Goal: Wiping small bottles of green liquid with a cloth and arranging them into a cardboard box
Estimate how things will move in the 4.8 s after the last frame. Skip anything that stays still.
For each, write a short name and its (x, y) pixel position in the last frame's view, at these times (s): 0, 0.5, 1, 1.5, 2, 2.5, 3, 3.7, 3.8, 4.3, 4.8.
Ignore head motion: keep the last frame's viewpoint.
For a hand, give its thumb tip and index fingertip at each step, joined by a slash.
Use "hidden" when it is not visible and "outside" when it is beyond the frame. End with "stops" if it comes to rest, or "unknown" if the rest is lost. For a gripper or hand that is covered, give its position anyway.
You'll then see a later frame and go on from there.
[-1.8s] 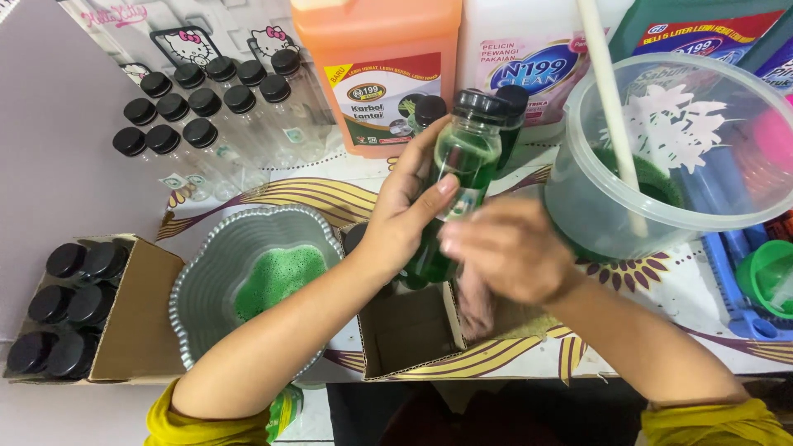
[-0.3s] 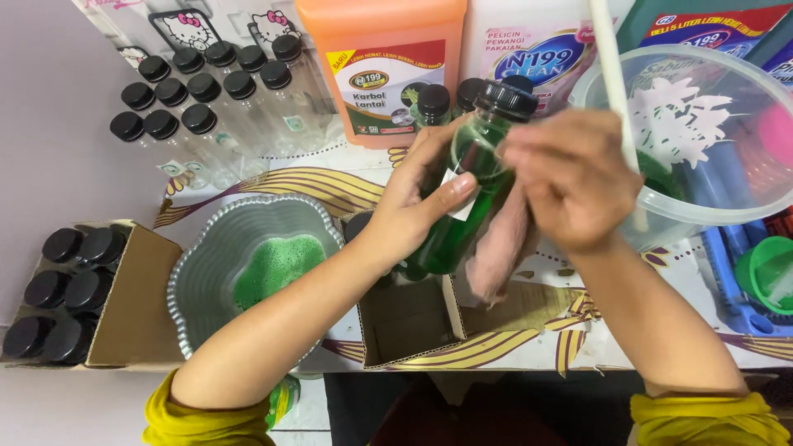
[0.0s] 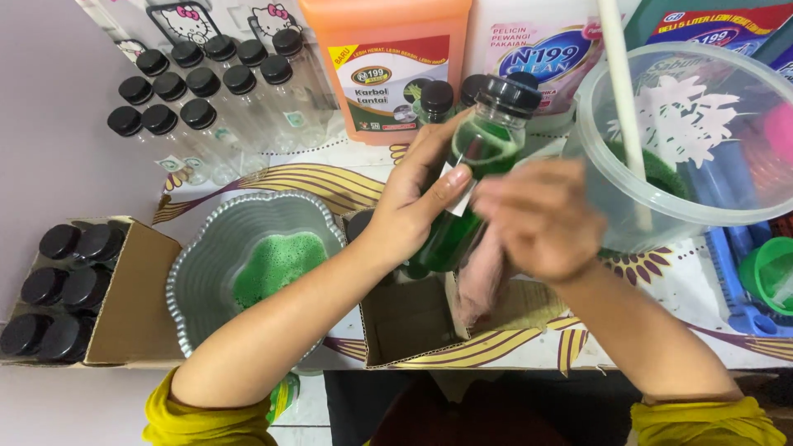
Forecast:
small black-capped bottle of green liquid: (475, 177) (481, 178) (472, 176) (482, 175) (483, 170) (473, 162) (472, 177) (487, 185) (489, 188) (499, 188) (467, 180)
pink cloth: (481, 275) (488, 280) (473, 284) (485, 302) (510, 251) (490, 284) (500, 262) (522, 280) (522, 283) (507, 311) (499, 320)
left hand: (465, 169)/(473, 105) (459, 165)/(475, 105) (466, 182)/(464, 100) (480, 185)/(468, 126) (478, 186)/(483, 121) (465, 158)/(470, 98) (478, 196)/(477, 139) (486, 213)/(466, 95) (483, 218)/(485, 119) (499, 214)/(507, 146) (478, 181)/(463, 141)
right hand: (495, 217)/(481, 207) (496, 231)/(477, 221) (488, 226)/(468, 211) (485, 275)/(463, 261) (538, 157)/(534, 136) (480, 248)/(469, 242) (529, 166)/(530, 150) (535, 132)/(511, 140) (505, 168)/(513, 140) (477, 181)/(468, 165) (480, 198)/(451, 212)

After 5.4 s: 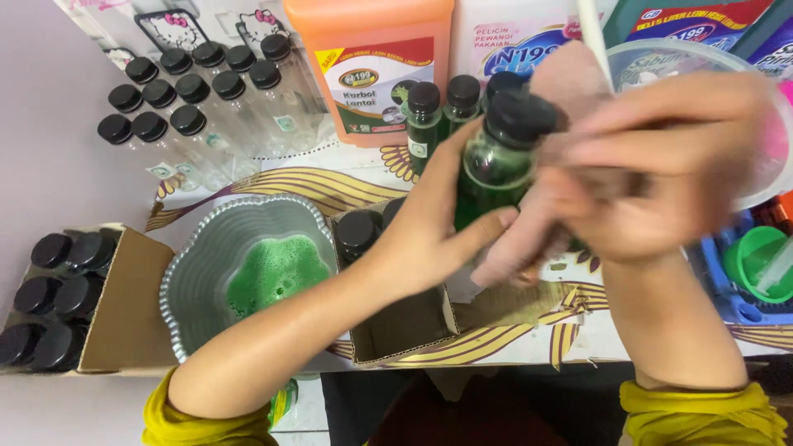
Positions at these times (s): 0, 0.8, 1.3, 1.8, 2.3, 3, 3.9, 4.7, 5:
small black-capped bottle of green liquid: (496, 177) (500, 187) (470, 198) (454, 177) (447, 158) (427, 154) (373, 211) (399, 286) (381, 284)
pink cloth: (539, 204) (523, 263) (503, 278) (518, 217) (522, 268) (482, 270) (479, 257) (459, 218) (459, 218)
open cardboard box: (394, 297) (394, 297) (394, 297) (394, 297) (394, 297) (394, 297) (394, 297) (378, 286) (371, 290)
left hand: (509, 215)/(483, 120) (491, 189)/(501, 119) (479, 179)/(479, 143) (454, 142)/(442, 132) (384, 104)/(446, 108) (336, 107)/(402, 96) (356, 210)/(362, 145) (411, 325)/(393, 252) (390, 308)/(356, 234)
right hand: (539, 166)/(560, 139) (526, 172)/(552, 154) (515, 203)/(523, 186) (441, 265)/(453, 274) (604, 242)/(608, 227) (531, 203)/(541, 211) (463, 202)/(473, 194) (411, 305)/(389, 273) (396, 305)/(374, 273)

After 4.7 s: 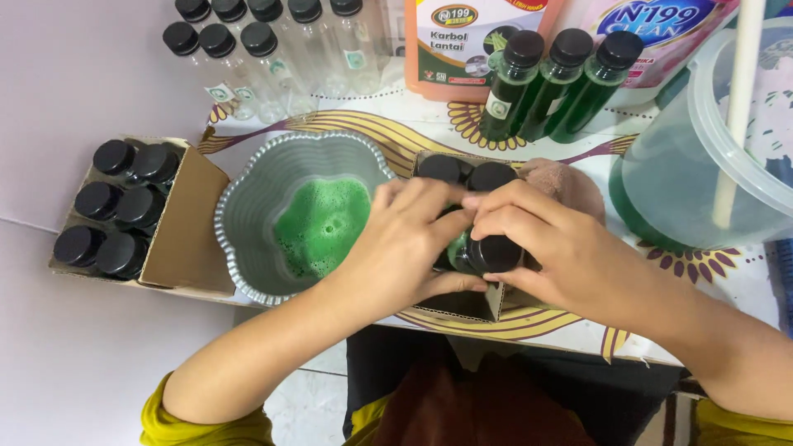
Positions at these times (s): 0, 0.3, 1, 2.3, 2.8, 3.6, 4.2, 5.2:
small black-capped bottle of green liquid: (481, 251) (456, 243) (428, 240) (479, 228) stops
small black-capped bottle of green liquid: (509, 87) (509, 87) (509, 87) (509, 87) (515, 85) (524, 107) (539, 130) (545, 146)
pink cloth: (564, 188) (564, 188) (564, 188) (536, 227) (547, 216) (554, 217) (634, 156) (619, 206)
left hand: (486, 294)/(480, 214) (466, 272)/(450, 188) (435, 260)/(432, 167) (513, 165)/(511, 73) (515, 105)/(527, 33) (541, 99)/(529, 49) (570, 159)/(571, 94) (570, 167)/(572, 110)
right hand: (490, 273)/(477, 236) (472, 270)/(458, 233) (448, 258)/(430, 210) (537, 205)/(536, 172) (547, 207)/(548, 171) (579, 177)/(594, 160) (629, 142)/(633, 121) (593, 133)/(617, 121)

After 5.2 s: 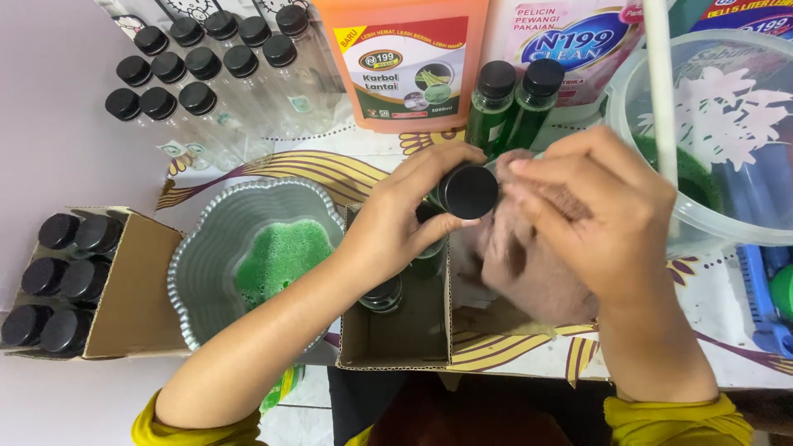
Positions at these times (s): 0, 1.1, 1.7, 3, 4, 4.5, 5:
small black-capped bottle of green liquid: (458, 195) (480, 217) (474, 221) (520, 206) (511, 182) (523, 178) (519, 200)
pink cloth: (527, 254) (561, 244) (536, 247) (588, 269) (587, 282) (583, 263) (582, 250)
left hand: (475, 220)/(477, 160) (495, 250)/(500, 178) (481, 230)/(487, 161) (551, 220)/(532, 188) (511, 232)/(539, 174) (544, 179)/(517, 122) (524, 152)/(547, 107)
right hand: (501, 178)/(519, 167) (526, 166)/(527, 146) (505, 199)/(496, 203) (555, 198)/(547, 203) (576, 207)/(556, 191) (575, 192)/(586, 169) (566, 168)/(598, 154)

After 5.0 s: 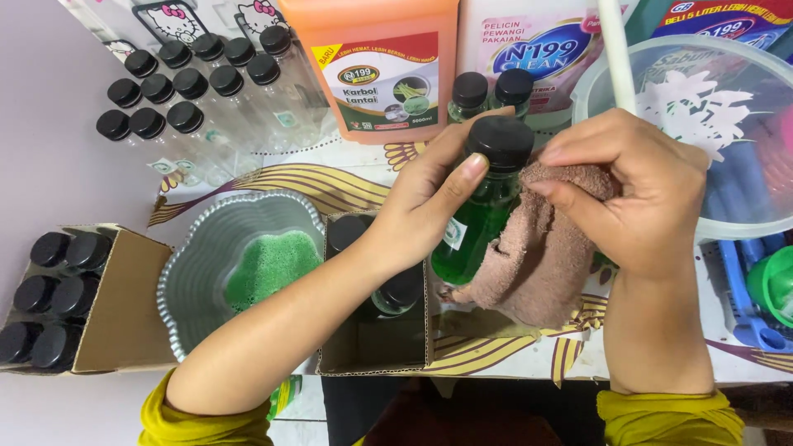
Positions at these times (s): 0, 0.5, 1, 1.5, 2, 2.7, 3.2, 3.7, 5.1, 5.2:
small black-capped bottle of green liquid: (478, 204) (474, 218) (475, 209) (487, 195) (483, 200) (486, 226) (493, 195) (492, 198) (411, 170) (413, 170)
pink cloth: (543, 250) (543, 264) (552, 253) (544, 256) (531, 259) (551, 255) (540, 260) (523, 264) (520, 316) (559, 327)
left hand: (482, 159)/(505, 116) (514, 218)/(507, 116) (523, 235)/(500, 97) (503, 209)/(500, 133) (483, 189)/(496, 114) (519, 250)/(483, 175) (471, 171)/(496, 117) (507, 214)/(506, 110) (380, 117)/(434, 101) (380, 113)/(428, 97)
right hand: (525, 173)/(552, 158) (519, 187)/(538, 170) (520, 189)/(539, 173) (536, 181)/(562, 165) (513, 200)/(541, 188) (534, 168)/(548, 157) (538, 183)/(561, 167) (544, 137)/(560, 133) (469, 213)/(512, 239) (481, 240)/(481, 262)

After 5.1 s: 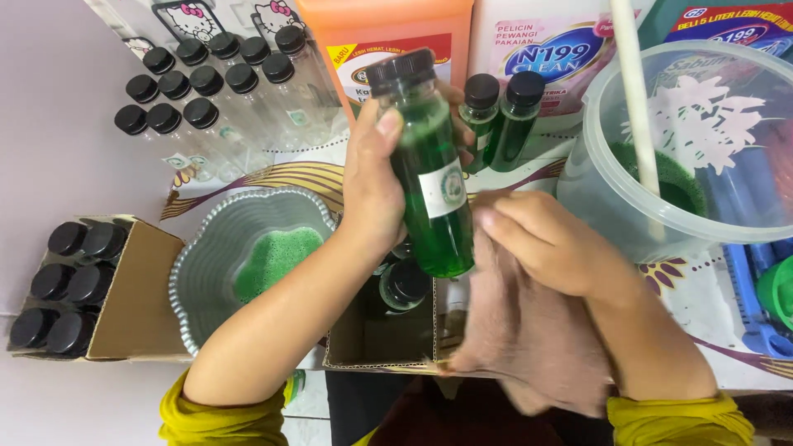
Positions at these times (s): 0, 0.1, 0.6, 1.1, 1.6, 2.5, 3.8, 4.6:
small black-capped bottle of green liquid: (428, 167) (429, 167) (482, 222) (448, 179) (477, 212) (492, 231) (485, 218) (491, 226)
pink cloth: (530, 316) (570, 327) (548, 185) (480, 221) (507, 237) (525, 270) (501, 285) (509, 283)
left hand: (400, 114)/(451, 99) (399, 110)/(445, 96) (493, 161)/(517, 123) (439, 108)/(469, 86) (494, 141)/(513, 122) (516, 184)/(538, 141) (514, 172)/(523, 152) (508, 156)/(523, 165)
right hand: (481, 212)/(523, 239) (492, 239)/(491, 262) (515, 217)/(542, 180) (432, 283)/(439, 274) (486, 237)/(495, 209) (551, 214)/(554, 189) (515, 223)/(532, 210) (528, 221)/(550, 211)

